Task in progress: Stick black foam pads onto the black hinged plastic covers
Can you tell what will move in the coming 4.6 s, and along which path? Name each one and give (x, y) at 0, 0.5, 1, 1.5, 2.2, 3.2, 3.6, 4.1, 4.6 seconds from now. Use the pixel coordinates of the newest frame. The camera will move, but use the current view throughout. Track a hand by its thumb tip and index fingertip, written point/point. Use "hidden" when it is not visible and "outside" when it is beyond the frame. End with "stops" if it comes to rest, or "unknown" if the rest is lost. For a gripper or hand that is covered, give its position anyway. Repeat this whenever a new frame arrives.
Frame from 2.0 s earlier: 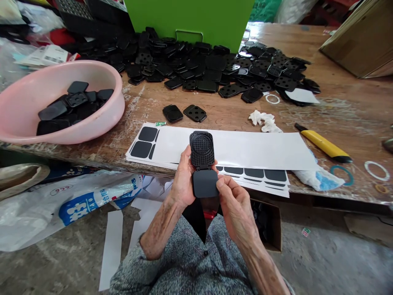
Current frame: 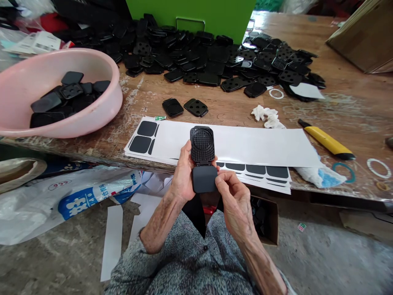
black hinged plastic cover: (203, 158) (201, 157) (199, 155) (200, 156) (204, 145) (209, 166) (208, 169) (199, 184) (155, 191)
black foam pad: (205, 179) (203, 177) (202, 174) (203, 175) (202, 165) (190, 181) (185, 172) (183, 200) (163, 210)
left hand: (190, 142)/(211, 154) (188, 140)/(211, 150) (185, 139)/(209, 148) (185, 139)/(208, 149) (198, 165)/(209, 158) unknown
right hand: (218, 177)/(217, 185) (215, 180)/(210, 177) (228, 169)/(215, 170) (218, 171)/(212, 173) (217, 164)/(210, 166) (215, 159)/(212, 160) (216, 165)/(213, 167) (208, 174)/(202, 180) (178, 209)/(174, 207)

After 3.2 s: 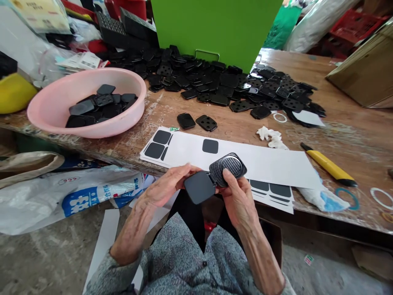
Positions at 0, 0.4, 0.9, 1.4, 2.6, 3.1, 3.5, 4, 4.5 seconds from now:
black hinged plastic cover: (217, 176) (216, 178) (207, 191) (165, 194) (158, 198) (177, 186) (186, 164) (206, 167) (209, 174)
black foam pad: (200, 188) (196, 179) (191, 205) (171, 213) (168, 217) (179, 213) (197, 212) (226, 211) (226, 201)
right hand: (224, 170)/(220, 171) (224, 175)/(220, 177) (216, 183)/(210, 188) (185, 213)/(181, 211) (179, 220)/(176, 211) (194, 207)/(189, 208) unknown

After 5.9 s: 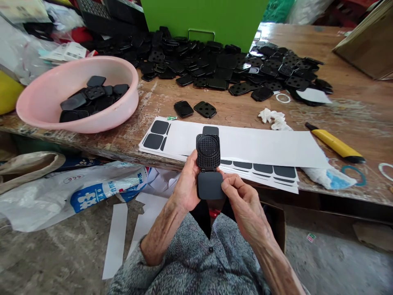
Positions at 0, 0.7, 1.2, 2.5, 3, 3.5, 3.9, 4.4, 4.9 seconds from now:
black hinged plastic cover: (184, 109) (184, 109) (184, 109) hidden (223, 148) (219, 155) (221, 160) (222, 162) (218, 169)
right hand: (223, 181)/(224, 192) (221, 182)/(223, 191) (215, 183)/(215, 184) (219, 160)/(215, 163) (228, 148)/(226, 154) (230, 168)/(225, 145) (226, 171)/(229, 155) (239, 170)/(230, 158) (261, 160)/(245, 166)

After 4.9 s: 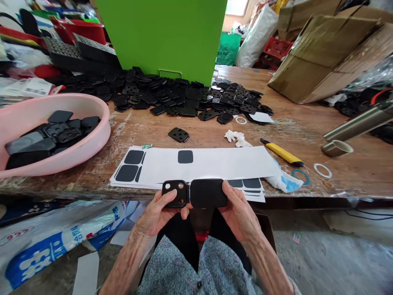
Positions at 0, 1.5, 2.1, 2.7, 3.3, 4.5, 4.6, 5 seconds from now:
black hinged plastic cover: (193, 193) (225, 171) (232, 165) (253, 169) (252, 176) (219, 168) (217, 168) (198, 181)
white backing sheet with foam pad: (208, 165) (203, 165) (186, 167) stops
blue and white cloth: (286, 182) (286, 182) (272, 175) (288, 173) (288, 174) (279, 179) stops
crumpled white tissue: (236, 138) (236, 138) (236, 138) (236, 138) (236, 138) (236, 138) (236, 138) (239, 152)
left hand: (180, 191)/(187, 196) (234, 168)/(233, 166) (232, 155)/(242, 163) (249, 157)/(260, 163) (250, 164)/(261, 176) (216, 158)/(225, 164) (214, 158)/(222, 164) (191, 171)/(207, 178)
right hand: (224, 181)/(215, 187) (267, 161)/(265, 163) (278, 156)/(277, 159) (269, 161)/(261, 161) (266, 159)/(259, 161) (251, 145)/(241, 135) (247, 144)/(237, 134) (239, 152)/(236, 150)

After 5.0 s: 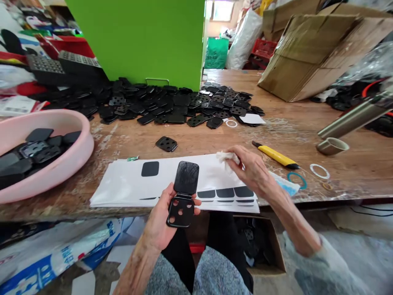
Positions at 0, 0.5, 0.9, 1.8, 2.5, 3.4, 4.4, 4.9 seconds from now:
black hinged plastic cover: (184, 195) (158, 270) outside (161, 294) (159, 284) (156, 283) (187, 182) (223, 166)
blue and white cloth: (284, 185) (284, 185) (284, 185) (284, 185) (284, 185) (284, 185) (284, 185) (263, 182)
crumpled white tissue: (227, 159) (176, 247) (153, 274) (153, 291) (195, 245) (188, 237) (223, 144) (223, 144)
left hand: (176, 185)/(192, 191) (146, 250)/(168, 260) (147, 268)/(169, 290) (146, 266)/(170, 279) (149, 258)/(172, 284) (144, 261)/(173, 267) (181, 169)/(181, 168) (218, 148)/(229, 149)
right hand: (227, 160)/(223, 157) (183, 251)/(171, 247) (157, 270)/(147, 266) (155, 277)/(147, 271) (195, 245)/(188, 235) (187, 230)/(183, 231) (207, 173)/(203, 179) (263, 164)/(264, 168)

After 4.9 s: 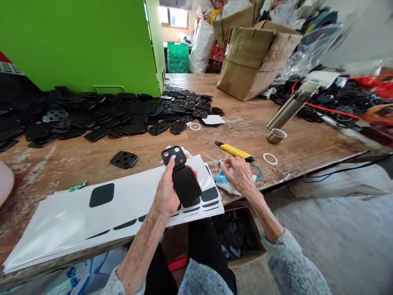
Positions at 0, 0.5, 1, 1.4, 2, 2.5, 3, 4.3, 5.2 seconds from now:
black hinged plastic cover: (182, 175) (197, 172) (201, 172) (194, 168) (123, 194) (72, 254) outside outside (134, 280)
blue and white cloth: (227, 180) (229, 176) (235, 177) (233, 179) (239, 178) stops
crumpled white tissue: (187, 153) (187, 153) (187, 153) (187, 153) (170, 154) (90, 250) outside outside (140, 293)
left hand: (173, 158)/(185, 157) (186, 154)/(203, 157) (193, 152)/(208, 153) (187, 152)/(199, 151) (116, 186)/(117, 177) (98, 238)/(97, 226) (78, 292)/(84, 268) outside/(75, 279) outside
right hand: (223, 164)/(225, 167) (222, 169)/(218, 169) (216, 178)/(210, 177) (221, 180)/(215, 179) (175, 151)/(173, 151) (120, 238)/(102, 237) (130, 266)/(116, 266) (142, 290)/(127, 290) (150, 269)/(146, 253)

